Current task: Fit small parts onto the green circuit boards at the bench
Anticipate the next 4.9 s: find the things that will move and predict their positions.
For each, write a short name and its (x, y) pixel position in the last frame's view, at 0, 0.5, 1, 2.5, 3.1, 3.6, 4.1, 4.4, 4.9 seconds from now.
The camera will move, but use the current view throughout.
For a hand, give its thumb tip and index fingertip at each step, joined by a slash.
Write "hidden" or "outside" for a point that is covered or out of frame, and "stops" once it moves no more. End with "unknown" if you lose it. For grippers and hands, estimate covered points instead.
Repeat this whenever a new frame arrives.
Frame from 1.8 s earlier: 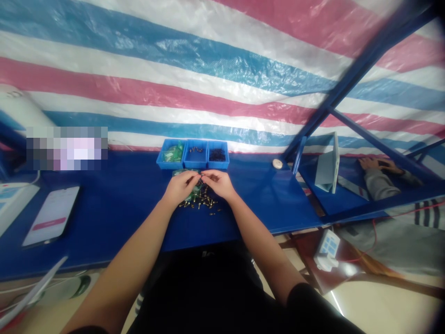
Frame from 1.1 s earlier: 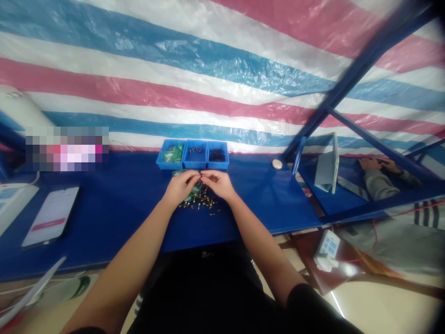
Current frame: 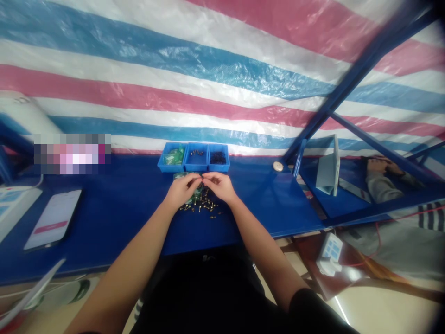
left hand: (201, 181)/(201, 179) (200, 181)/(201, 183) (200, 181)/(201, 181) (198, 180)/(199, 181) (195, 179)/(197, 180) (196, 179)/(197, 181) (195, 179)/(196, 181) (175, 169)/(174, 165) (168, 168)/(168, 164)
right hand: (203, 182)/(202, 177) (203, 182)/(203, 177) (203, 182)/(202, 177) (215, 167)/(216, 159) (225, 156)/(224, 153) (225, 155)/(224, 153) (199, 148)/(204, 150) (225, 154)/(230, 151) (226, 159)/(226, 152)

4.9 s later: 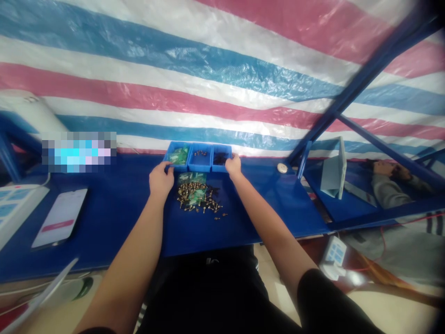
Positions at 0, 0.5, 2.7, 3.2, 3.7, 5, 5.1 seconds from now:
left hand: (173, 168)/(173, 164) (174, 168)/(175, 164) (186, 175)/(189, 172) (187, 175)/(190, 173) (187, 175)/(191, 172) (195, 178)/(199, 177) (195, 178)/(200, 177)

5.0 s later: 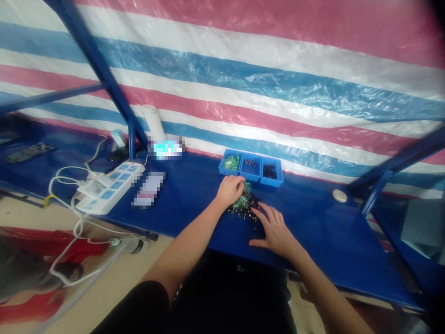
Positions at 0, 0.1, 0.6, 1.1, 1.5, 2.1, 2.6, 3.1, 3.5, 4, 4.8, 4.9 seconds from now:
pile of small black and brass parts: (245, 207) (244, 206) (244, 196) (248, 198) (254, 202) stops
small black component: hidden hidden hidden hidden (241, 212) (250, 194) (253, 189) stops
left hand: (242, 183)/(245, 182) (242, 183)/(246, 182) (240, 181)/(243, 180) (235, 178)/(239, 177) (237, 179)/(241, 178) (245, 187)/(249, 187) (250, 191)/(253, 190) stops
right hand: (253, 239)/(256, 208) (248, 235)/(251, 205) (246, 197)/(252, 188) (236, 218)/(237, 214) (243, 213)/(241, 213) (251, 198)/(250, 195) (254, 192)/(253, 190) (255, 191)/(254, 189) (254, 192)/(254, 188) stops

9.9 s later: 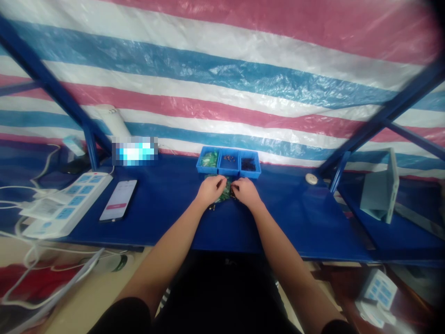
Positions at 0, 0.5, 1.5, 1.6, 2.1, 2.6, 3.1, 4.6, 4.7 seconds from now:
small black component: hidden hidden hidden hidden (230, 195) (231, 181) stops
right hand: (234, 186)/(231, 187) (232, 186)/(233, 187) (233, 200)/(232, 197) (233, 198)/(232, 198) (232, 196)/(232, 196) (232, 183)/(231, 177) stops

